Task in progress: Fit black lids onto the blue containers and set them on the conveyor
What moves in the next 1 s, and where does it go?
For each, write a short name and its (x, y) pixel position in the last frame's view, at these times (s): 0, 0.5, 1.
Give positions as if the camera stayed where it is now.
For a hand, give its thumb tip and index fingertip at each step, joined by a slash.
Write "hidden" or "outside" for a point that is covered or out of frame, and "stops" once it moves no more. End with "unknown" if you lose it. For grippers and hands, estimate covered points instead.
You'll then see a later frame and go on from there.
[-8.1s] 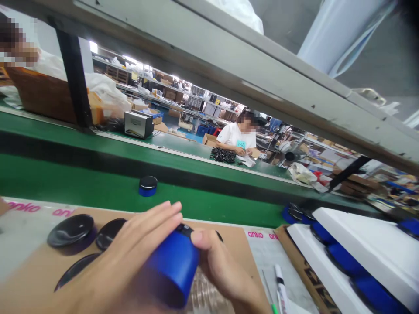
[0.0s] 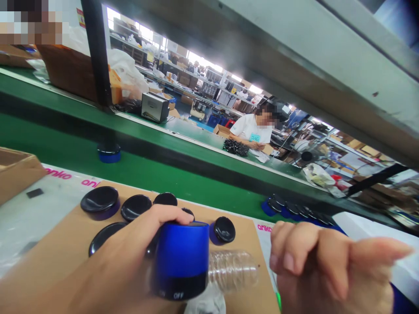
blue container with black lid: (181, 260) (175, 253) (172, 248)
left hand: (175, 266)/(183, 223) (176, 260)/(191, 223) (162, 247)/(191, 220)
right hand: (224, 212)/(234, 176) (188, 245)/(186, 205) (196, 230)/(179, 205)

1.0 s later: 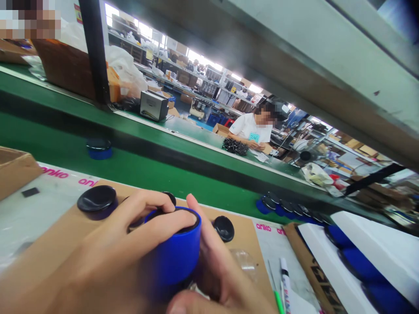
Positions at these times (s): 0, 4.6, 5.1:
blue container with black lid: (170, 249) (193, 250) (188, 250)
right hand: (195, 230)/(177, 205) (169, 250)/(197, 206) (173, 249)/(192, 205)

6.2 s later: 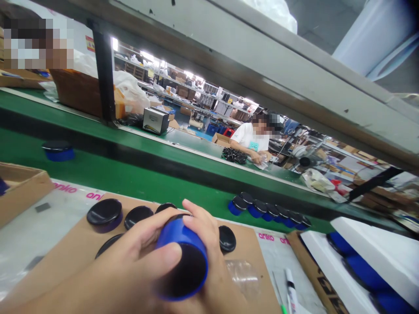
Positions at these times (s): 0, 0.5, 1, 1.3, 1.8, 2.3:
blue container with black lid: (181, 256) (180, 256) (179, 254) (179, 250) (161, 182) (166, 177)
right hand: (154, 277)/(182, 221) (174, 263)/(179, 218) (164, 268)/(179, 212) (142, 303)/(181, 212) (239, 198)/(225, 205) (224, 226)/(223, 210)

